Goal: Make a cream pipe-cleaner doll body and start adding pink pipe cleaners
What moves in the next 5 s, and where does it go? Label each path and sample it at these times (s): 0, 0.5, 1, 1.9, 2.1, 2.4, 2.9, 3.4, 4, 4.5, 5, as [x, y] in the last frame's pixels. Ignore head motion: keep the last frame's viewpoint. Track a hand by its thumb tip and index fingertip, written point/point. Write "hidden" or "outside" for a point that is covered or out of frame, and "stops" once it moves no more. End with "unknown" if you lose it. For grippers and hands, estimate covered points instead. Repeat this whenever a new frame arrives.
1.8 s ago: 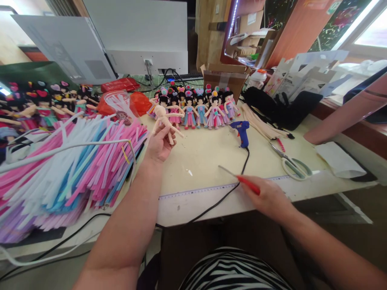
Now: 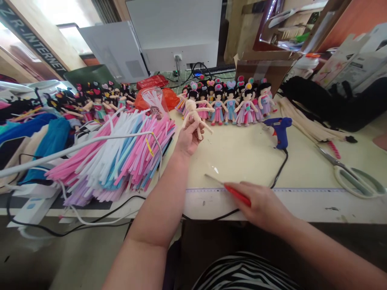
cream pipe-cleaner doll body: [195, 115] [192, 116] [191, 115] [190, 113] [191, 113] [190, 114] [191, 113] [192, 112] [196, 122] [197, 124] [198, 127]
red-handled scissors: [233, 192] [229, 180] [235, 171] [235, 171] [247, 164] [241, 171] [243, 170] [252, 164] [263, 162] [276, 164] [250, 139]
left hand: [200, 120]/[199, 121] [198, 119]/[196, 121] [198, 119]/[196, 121] [197, 117]/[195, 119] [197, 118]/[195, 120] [196, 118]/[194, 120] [198, 118]/[194, 120] [199, 119]/[195, 121] [200, 131]/[196, 134] [216, 128]/[211, 132] [219, 130]/[216, 133]
right hand: [234, 191]/[224, 185] [231, 178]/[224, 176] [233, 177]/[225, 174] [238, 168]/[231, 166] [244, 168]/[237, 165] [243, 170]/[236, 167] [244, 171]/[237, 168] [248, 166]/[241, 166] [284, 150]/[253, 154] [278, 160]/[254, 160] [240, 147]/[230, 135]

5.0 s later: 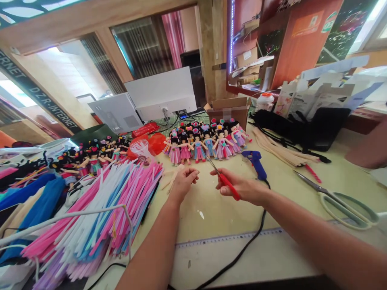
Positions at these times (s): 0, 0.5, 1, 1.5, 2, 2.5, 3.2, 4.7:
left hand: [199, 172]/[198, 174] [196, 165]/[205, 174] [204, 179]/[202, 181] [197, 183]/[199, 185] [204, 177]/[202, 181] [200, 185]/[202, 187] [200, 187]/[203, 189] [198, 183]/[199, 186]
right hand: [215, 192]/[209, 176] [224, 185]/[215, 177] [223, 187]/[213, 177] [225, 185]/[213, 177] [226, 185]/[215, 177] [228, 187]/[215, 183] [226, 188]/[216, 185] [226, 185]/[217, 182]

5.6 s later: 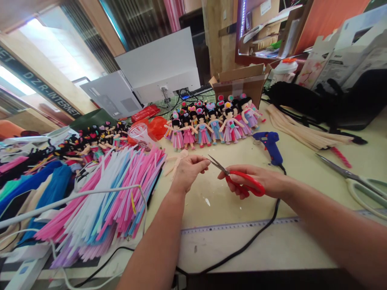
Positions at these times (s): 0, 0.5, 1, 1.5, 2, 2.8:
red-handled scissors: [238, 178] [239, 182] [242, 179] [242, 177] [240, 182] [342, 171]
left hand: [211, 162]/[209, 164] [209, 168]/[207, 169] [205, 168]/[204, 169] [210, 163]/[206, 164] [206, 168]/[206, 169] [198, 153]/[193, 155]
right hand: [226, 176]/[219, 182] [226, 190]/[219, 187] [230, 178]/[221, 187] [230, 174]/[221, 182] [225, 185]/[221, 186] [312, 164]/[306, 167]

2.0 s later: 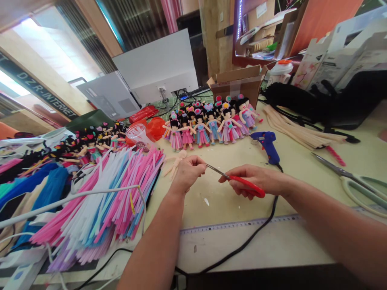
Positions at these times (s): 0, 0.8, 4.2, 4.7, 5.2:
red-handled scissors: [238, 181] [336, 169] [295, 165] stops
left hand: [204, 168]/[204, 169] [197, 153]/[191, 155] [234, 85]/[237, 86] [207, 177]/[200, 168] [221, 207]/[209, 187]
right hand: [224, 184]/[219, 186] [307, 162]/[302, 166] [292, 164]/[288, 161] [294, 159]/[294, 159] [291, 163]/[291, 160]

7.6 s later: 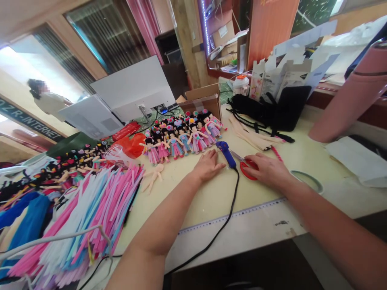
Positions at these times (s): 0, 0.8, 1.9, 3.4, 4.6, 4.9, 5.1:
red-handled scissors: [247, 166] [246, 166] [255, 169] [223, 162] [220, 165] stops
left hand: [226, 165]/[218, 154] [223, 179]/[222, 170] [244, 159]/[244, 164] [184, 170]/[184, 172] [187, 171]/[188, 173] stops
right hand: [244, 165]/[245, 164] [243, 166]/[244, 164] [245, 167]/[240, 161] [224, 163]/[222, 161] [221, 164]/[221, 163] [219, 169]/[217, 168] [221, 165]/[218, 162]

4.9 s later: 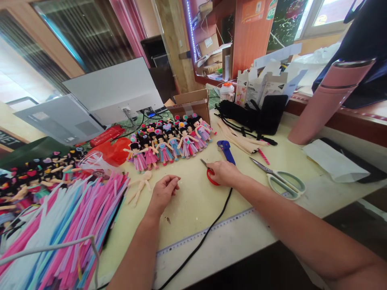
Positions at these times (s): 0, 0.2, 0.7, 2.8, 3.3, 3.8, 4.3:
red-handled scissors: [211, 172] [212, 169] [208, 177] hidden [215, 157] [223, 150] [221, 151]
left hand: [180, 178]/[179, 181] [180, 179]/[179, 181] [179, 179]/[179, 181] [148, 187]/[152, 186] [191, 163]/[195, 163] [204, 161]/[200, 159] [200, 157]/[202, 160]

